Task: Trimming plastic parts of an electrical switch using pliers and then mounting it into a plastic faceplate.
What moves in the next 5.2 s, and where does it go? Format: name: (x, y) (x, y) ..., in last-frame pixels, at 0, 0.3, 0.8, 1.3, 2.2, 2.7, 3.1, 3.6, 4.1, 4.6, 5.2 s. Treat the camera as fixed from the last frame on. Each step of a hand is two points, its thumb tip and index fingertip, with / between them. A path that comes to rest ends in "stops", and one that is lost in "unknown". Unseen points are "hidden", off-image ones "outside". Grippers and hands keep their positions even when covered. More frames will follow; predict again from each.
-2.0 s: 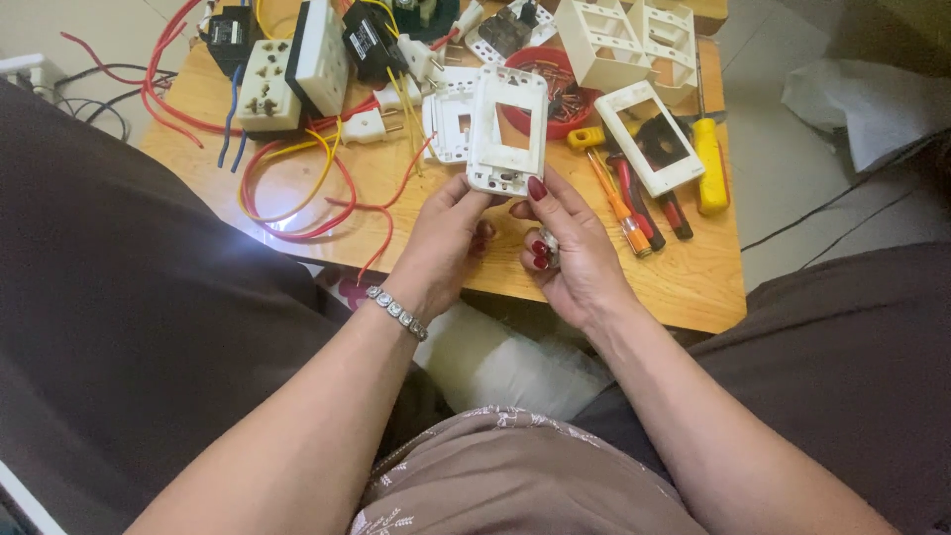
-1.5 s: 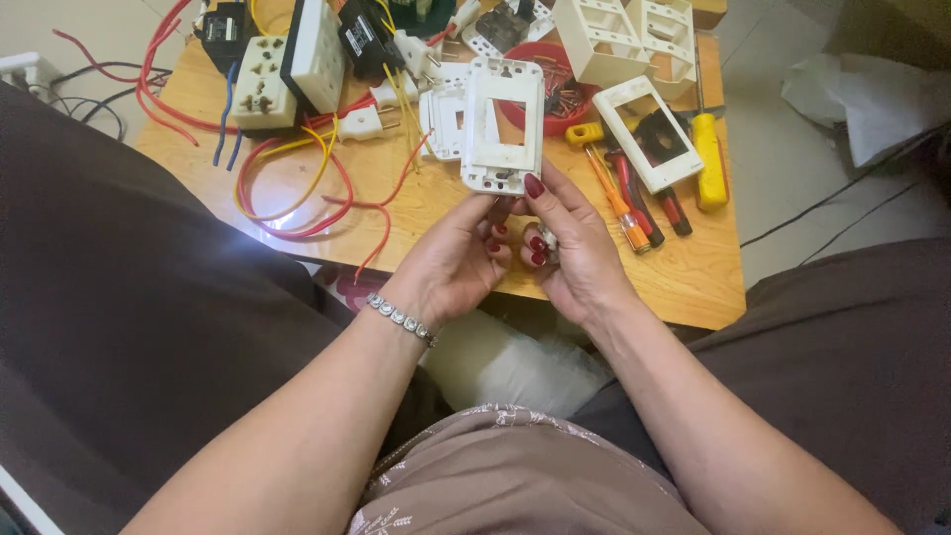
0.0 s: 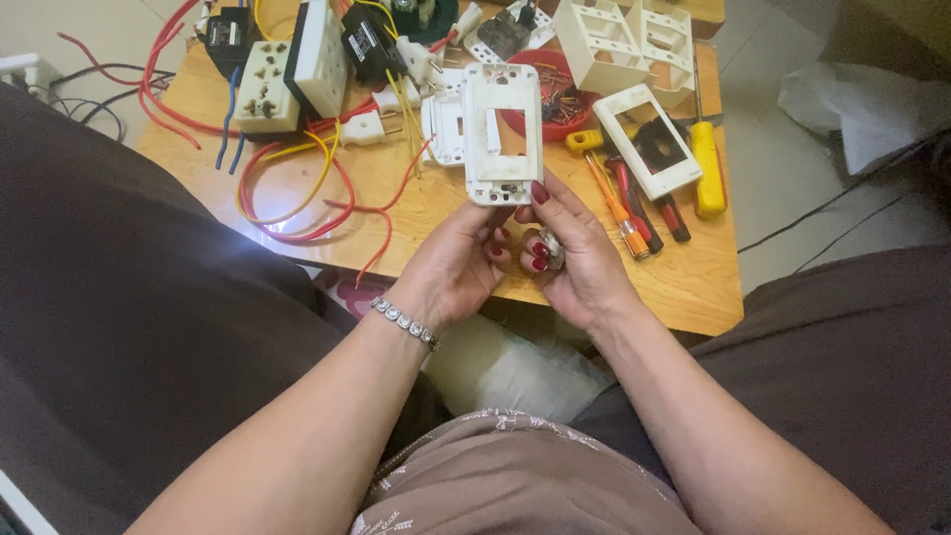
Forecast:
white switch mounting frame with large opening: (502, 134) (506, 129) (552, 123) (553, 124) (511, 133) (532, 117) (582, 160) (581, 165) (576, 165) stops
small grey-white switch parts: (551, 250) (550, 247) (586, 228) (586, 226) (556, 239) (556, 243) (573, 232) (587, 231) stops
left hand: (506, 186)/(512, 198) (505, 182)/(514, 195) (474, 173)/(459, 137) (488, 167)/(475, 120) (517, 174)/(506, 163) (512, 182)/(502, 155) (535, 216)/(545, 192) (522, 174)/(540, 162) (550, 209)/(558, 189) (547, 199)/(545, 187) (535, 186)/(538, 176)
right hand: (540, 190)/(535, 165) (540, 188)/(536, 164) (582, 177)/(576, 182) (584, 170)/(580, 186) (547, 179)/(540, 176) (537, 185)/(545, 190) (586, 154)/(551, 166) (621, 138)/(540, 154) (626, 143)/(536, 150) (617, 142)/(529, 150) (602, 160)/(539, 161)

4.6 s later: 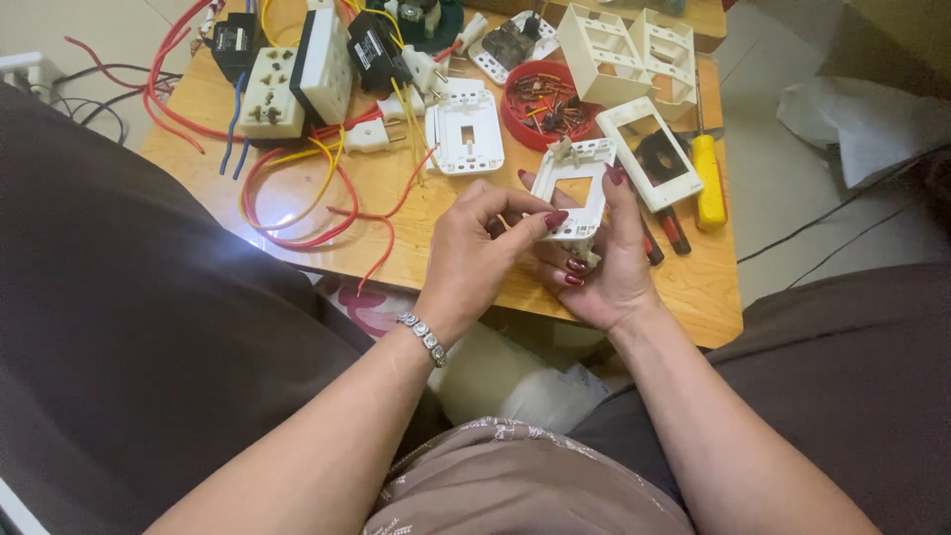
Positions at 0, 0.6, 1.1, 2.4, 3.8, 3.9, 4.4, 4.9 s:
white switch mounting frame with large opening: (572, 190) (575, 190) (546, 204) (500, 224) (498, 226) (498, 225) (496, 226) (487, 218)
small grey-white switch parts: (585, 256) (586, 254) (581, 272) (532, 280) (536, 278) (537, 277) (535, 274) (535, 268)
left hand: (550, 222)/(548, 210) (538, 209)/(541, 199) (508, 188)/(505, 187) (501, 180)/(469, 167) (501, 182)/(486, 182) (497, 178)/(486, 182) (474, 159)/(492, 184) (454, 148)/(470, 175)
right hand: (619, 169)/(531, 172) (604, 185)/(541, 183) (580, 185)/(526, 182) (516, 218)/(500, 238) (525, 216)/(509, 193) (525, 209)/(511, 189) (527, 211)/(509, 193) (528, 201)/(515, 192)

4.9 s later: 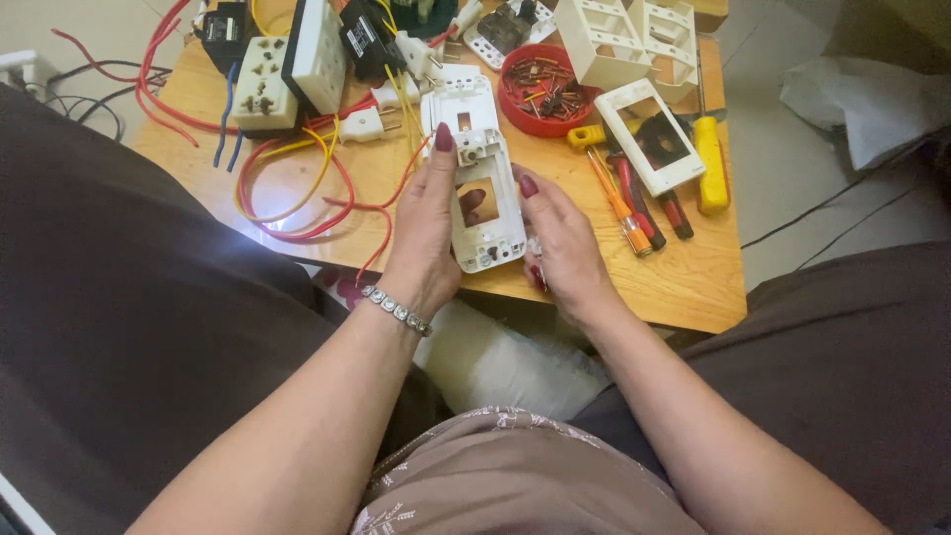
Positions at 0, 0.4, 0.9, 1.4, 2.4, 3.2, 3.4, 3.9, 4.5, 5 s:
white switch mounting frame with large opening: (484, 201) (499, 215) (516, 224) (511, 228) (498, 210) (504, 205) (478, 201) (468, 193) (481, 197) (469, 199)
red and black pliers: (645, 190) (645, 190) (645, 190) (645, 190) (625, 174) (637, 171) (608, 147) (545, 142) (648, 121) (542, 163)
cream rectangular faceplate: (649, 137) (649, 137) (649, 137) (649, 137) (649, 137) (647, 135) (624, 129) (600, 159) (620, 177) (654, 197)
small grey-white switch parts: (535, 253) (560, 226) hidden hidden (551, 223) stops
left hand: (447, 127)/(466, 157) (496, 143)/(497, 175) (513, 163)/(519, 187) (497, 164)/(508, 193) (459, 155)/(477, 172) (453, 155)/(471, 169) (436, 151)/(448, 174) (423, 147)/(439, 169) (440, 153)/(451, 176) (441, 147)/(457, 163)
right hand: (526, 182)/(513, 174) (503, 201)/(521, 156) (543, 180)/(547, 161) (546, 164)/(537, 157) (643, 202)/(652, 203) (650, 196)/(646, 199) (644, 152)/(627, 164) (566, 183)/(556, 188) (644, 158)/(644, 159) (537, 231)/(549, 221)

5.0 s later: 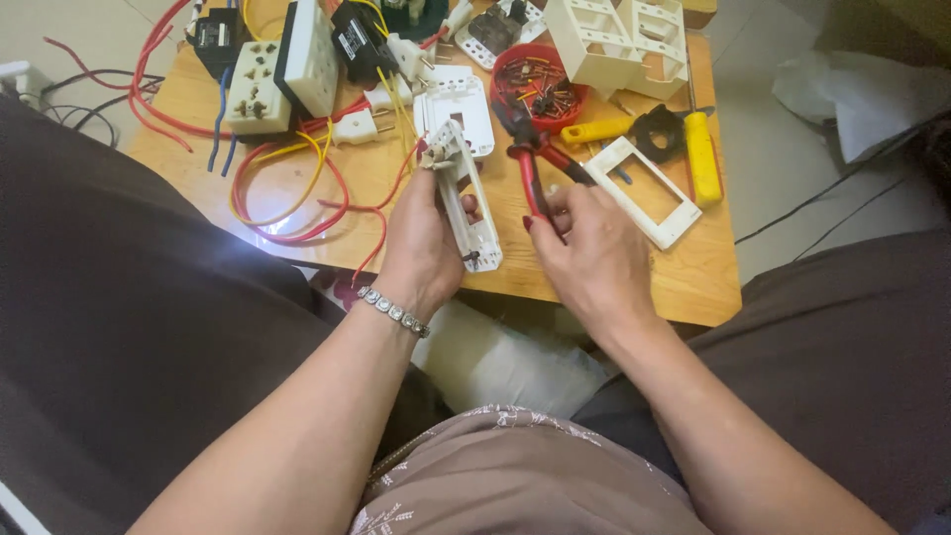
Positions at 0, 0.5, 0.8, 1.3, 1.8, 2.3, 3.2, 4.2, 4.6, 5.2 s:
white switch mounting frame with large opening: (465, 196) (451, 195) (456, 198) (453, 201) (446, 195) (472, 180) (501, 183) (589, 158) (621, 150) (601, 146)
red and black pliers: (536, 159) (521, 171) (520, 170) (551, 142) (609, 102) (575, 171) (517, 252) (531, 189) (527, 185) (513, 167)
left hand: (436, 145)/(452, 161) (443, 160)/(470, 139) (446, 162)/(476, 143) (445, 163)/(478, 146) (439, 159)/(465, 140) (477, 142)/(491, 119) (501, 146)/(512, 146) (517, 185)/(516, 92) (546, 187)/(531, 151) (528, 194)/(533, 166)
right hand: (533, 227)/(545, 216) (556, 196)/(570, 191) (551, 190)/(568, 170) (562, 159)/(567, 160) (635, 124)/(633, 141) (570, 204)/(550, 189) (531, 175)/(521, 188) (605, 179)/(589, 151) (634, 164)/(617, 139) (612, 160)/(598, 131)

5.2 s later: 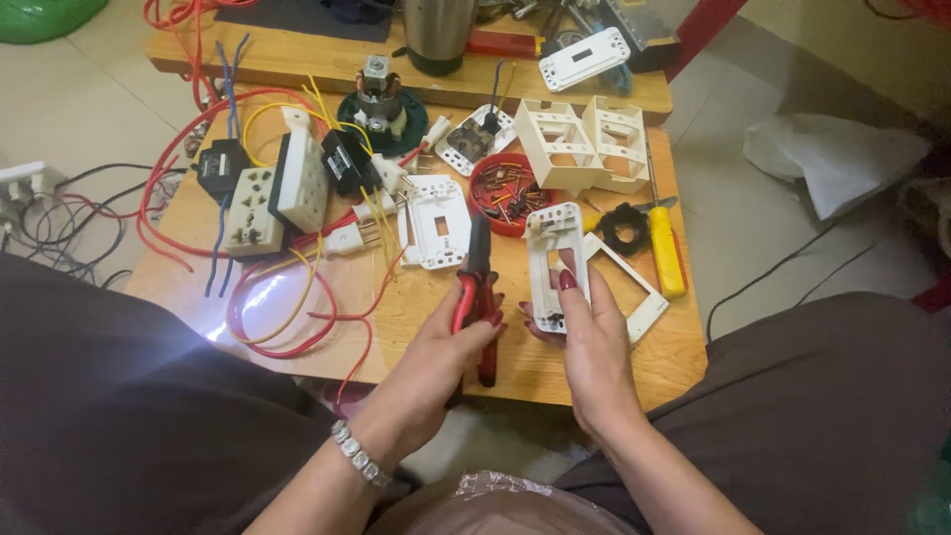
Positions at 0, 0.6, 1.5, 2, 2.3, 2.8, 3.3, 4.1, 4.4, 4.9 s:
white switch mounting frame with large opening: (557, 269) (546, 272) (543, 271) (542, 271) (537, 276) (532, 278) (526, 295) (510, 302) (516, 285) (540, 288)
red and black pliers: (477, 300) (475, 315) (483, 311) (480, 307) (467, 325) (467, 329) (468, 332) (469, 334) (464, 334) (474, 341)
left hand: (492, 324)/(500, 288) (483, 345)/(500, 308) (492, 345)/(507, 303) (492, 348)/(475, 283) (475, 329)/(501, 313) (476, 338)/(496, 321) (472, 340)/(493, 327) (473, 341)/(490, 334) (467, 340)/(487, 339) (473, 364)/(479, 325)
right hand: (566, 286)/(556, 252) (562, 282)/(549, 257) (558, 283)/(541, 257) (555, 278)/(546, 255) (562, 292)/(545, 270) (557, 309)/(541, 267) (558, 327)/(539, 275) (506, 324)/(507, 269) (522, 304)/(511, 250) (554, 285)/(522, 258)

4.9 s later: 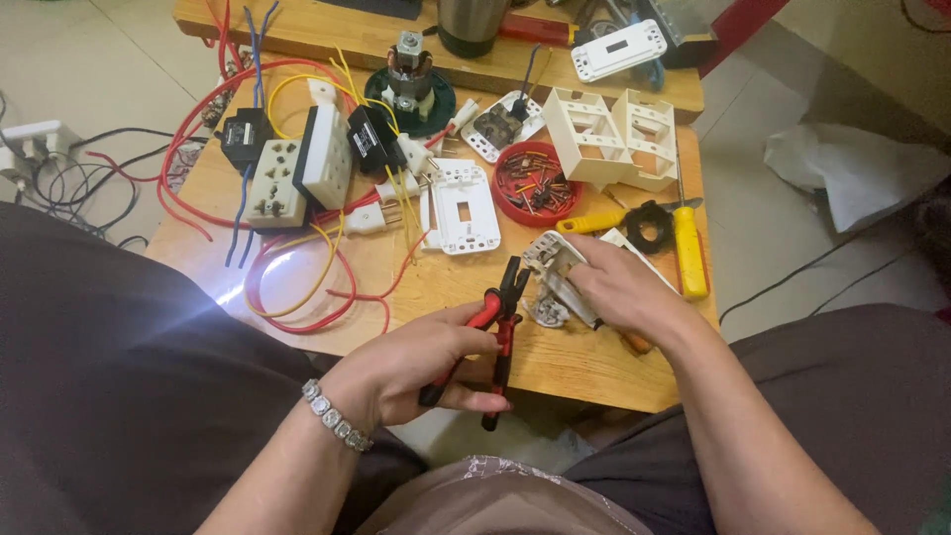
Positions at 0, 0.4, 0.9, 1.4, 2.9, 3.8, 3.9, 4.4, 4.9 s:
white switch mounting frame with large opening: (563, 278) (570, 276) (569, 280) (570, 284) (563, 289) (557, 298) stops
red and black pliers: (493, 327) (492, 301) (498, 302) (506, 299) (486, 330) (510, 278) (499, 290) (482, 299) (475, 289)
left hand: (494, 349)/(498, 312) (480, 344)/(492, 314) (470, 333)/(487, 308) (477, 335)/(486, 295) (502, 333)/(507, 291) (481, 303)/(491, 265) (482, 323)/(483, 268) (501, 372)/(465, 327) (489, 327)/(458, 319)
right hand: (580, 276)/(546, 247) (584, 270)/(559, 260) (582, 279)/(560, 279) (580, 278)/(562, 283) (565, 283)/(538, 270) (557, 280)/(546, 268) (553, 277)/(543, 268) (555, 275)/(541, 258) (560, 280)/(545, 269)

